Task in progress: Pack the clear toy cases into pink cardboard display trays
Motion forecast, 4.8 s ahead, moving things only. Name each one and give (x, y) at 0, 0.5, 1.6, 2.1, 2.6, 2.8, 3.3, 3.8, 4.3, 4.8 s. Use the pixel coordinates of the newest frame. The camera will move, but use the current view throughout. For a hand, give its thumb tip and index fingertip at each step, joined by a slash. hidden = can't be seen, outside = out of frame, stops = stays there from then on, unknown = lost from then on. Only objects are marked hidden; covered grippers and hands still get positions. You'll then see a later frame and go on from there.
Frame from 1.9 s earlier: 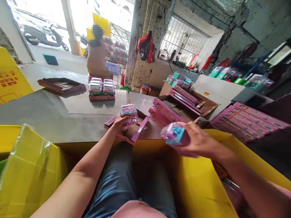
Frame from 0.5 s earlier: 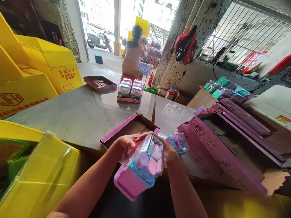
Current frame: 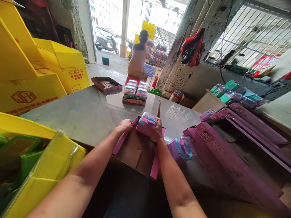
pink cardboard display tray: (139, 150) (141, 150) (142, 151) (141, 151) (139, 150) (140, 149) (141, 145) (140, 144) (133, 136) hidden
clear toy case with purple base: (144, 136) (142, 122) (141, 124) (144, 126) (140, 120) (142, 120) (150, 122) stops
clear toy case with purple base: (182, 148) (182, 148) (182, 148) (182, 148) (182, 148) (182, 148) (183, 149) (181, 151) (178, 153) (179, 142)
left hand: (135, 128)/(132, 127) (135, 128)/(132, 129) (132, 128)/(132, 128) (132, 128)/(132, 128) (130, 128)/(130, 128) (131, 128)/(130, 128) (137, 126)/(131, 122) (162, 148)/(161, 141) (150, 144)/(152, 140) unknown

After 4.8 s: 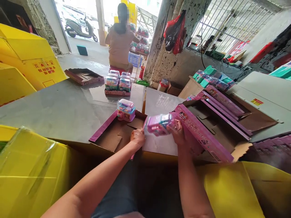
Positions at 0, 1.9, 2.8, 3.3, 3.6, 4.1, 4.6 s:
clear toy case with purple base: (126, 110) (119, 114) (122, 116) (122, 114) (124, 116) (123, 113) (122, 112)
clear toy case with purple base: (159, 125) (137, 119) (144, 117) (142, 116) (140, 117) (139, 117) (140, 114)
right hand: (164, 126)/(171, 121) (135, 121)/(132, 116) (133, 131)/(128, 128) (130, 132)/(127, 127) (135, 119)/(138, 107) (135, 120)/(137, 110) (119, 126)/(119, 124)

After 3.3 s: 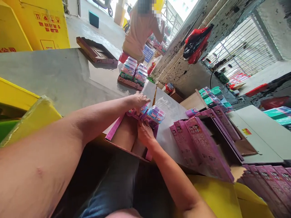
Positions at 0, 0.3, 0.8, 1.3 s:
left hand: (138, 115)/(150, 102) (142, 115)/(151, 102) (140, 111)/(138, 95) (121, 118)/(122, 116)
right hand: (141, 129)/(138, 124) (150, 118)/(156, 107) (151, 119)/(155, 110) (131, 120)/(130, 118)

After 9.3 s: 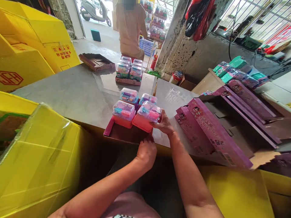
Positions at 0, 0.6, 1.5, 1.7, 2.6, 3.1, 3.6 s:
pink cardboard display tray: (130, 129) (128, 133) (128, 133) (128, 128) (128, 126) (127, 125) (126, 121)
clear toy case with red base: (123, 114) (126, 117) (124, 112) (119, 109) stops
clear toy case with red base: (147, 116) (141, 119) (143, 116) (140, 111) stops
left hand: (150, 145)/(151, 140) (130, 120)/(137, 104) (131, 121)/(132, 113) (131, 139)/(133, 133) (123, 140)/(124, 129) (123, 137)/(122, 127) (136, 128)/(139, 130)
right hand: (150, 124)/(155, 112) (140, 123)/(139, 105) (137, 126)/(134, 120) (132, 133)/(131, 133) (123, 129)/(115, 124) (125, 126)/(120, 123) (137, 122)/(135, 120)

